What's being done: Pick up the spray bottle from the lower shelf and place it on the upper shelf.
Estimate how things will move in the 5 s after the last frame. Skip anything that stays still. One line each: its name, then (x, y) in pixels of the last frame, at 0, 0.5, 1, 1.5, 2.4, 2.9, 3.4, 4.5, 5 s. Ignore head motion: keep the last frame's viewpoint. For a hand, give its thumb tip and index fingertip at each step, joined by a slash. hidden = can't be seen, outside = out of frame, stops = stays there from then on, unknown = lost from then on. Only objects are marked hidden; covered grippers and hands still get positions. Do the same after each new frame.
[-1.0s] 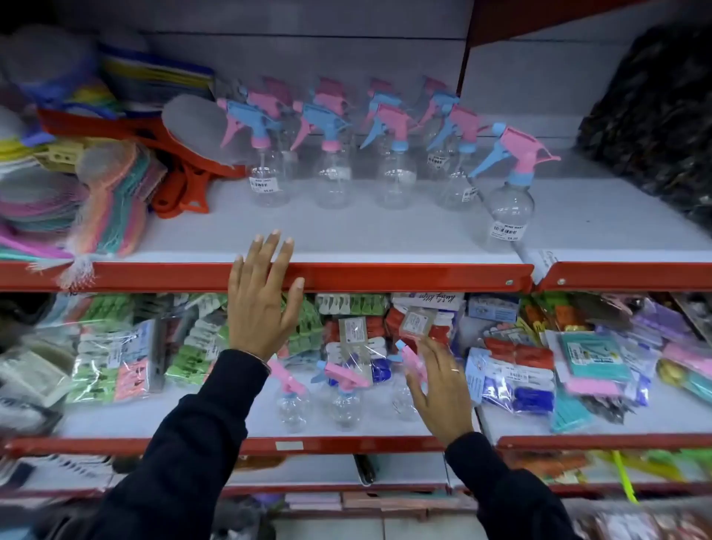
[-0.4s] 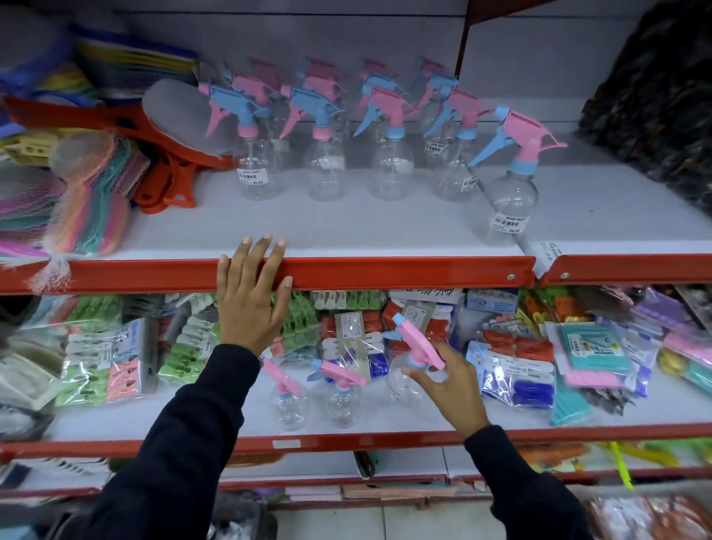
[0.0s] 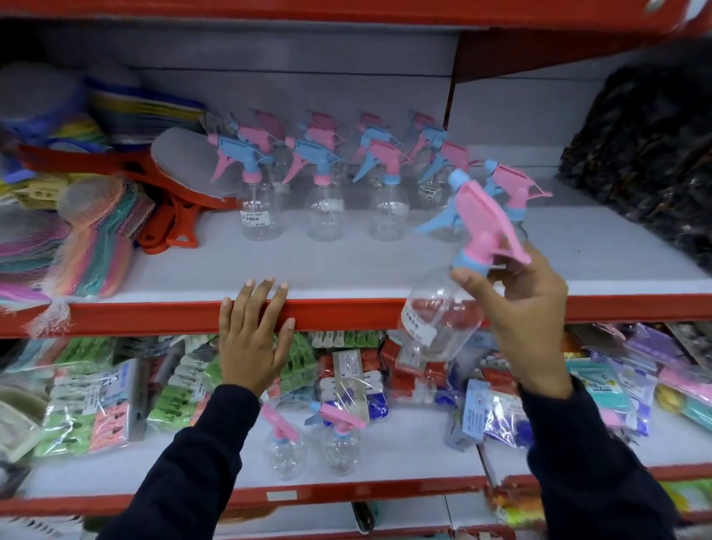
clear spray bottle with pink head and blue trigger: (458, 281) (395, 225) stops
clear spray bottle with pink head and blue trigger: (342, 442) (342, 442) (342, 442) (342, 442) (338, 386) (313, 215) (310, 223) (300, 217) (300, 217)
clear spray bottle with pink head and blue trigger: (285, 445) (285, 445) (285, 445) (285, 445) (285, 445) (285, 445) (285, 445) (284, 440) (267, 388)
left hand: (288, 311)/(279, 281) (289, 310)/(281, 279) (290, 310)/(281, 279) (230, 309)/(220, 277) (227, 311)/(219, 277) (227, 310)/(220, 276) (228, 310)/(221, 277) (185, 312)/(182, 280) (186, 312)/(184, 280)
right hand: (458, 272)/(482, 240) (387, 210)/(403, 198) (397, 214)/(404, 202) (359, 357)/(363, 339) (332, 381)/(346, 358) (306, 200)/(329, 199) (300, 210)/(321, 208) (264, 453)/(283, 416) (253, 387)/(258, 367)

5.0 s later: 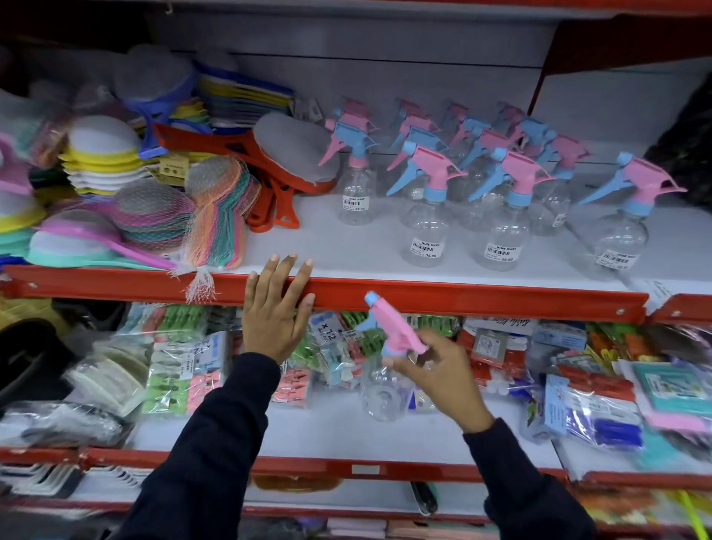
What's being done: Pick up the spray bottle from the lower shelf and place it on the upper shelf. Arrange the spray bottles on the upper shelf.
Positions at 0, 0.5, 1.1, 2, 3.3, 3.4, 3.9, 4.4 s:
clear spray bottle with pink head and blue trigger: (389, 364) (371, 188) (350, 208) stops
left hand: (308, 288)/(304, 258) (309, 287)/(305, 259) (309, 289)/(306, 260) (336, 246)/(331, 213) (504, 245)/(484, 205) (521, 253)/(491, 208) (554, 239)/(524, 200) (611, 267)/(590, 224)
right hand: (384, 362)/(391, 342) (367, 174)/(382, 168) (347, 190)/(361, 188) (374, 207)/(375, 241) (563, 215)/(543, 204) (567, 215)/(541, 208) (625, 218)/(592, 208) (683, 225)/(641, 233)

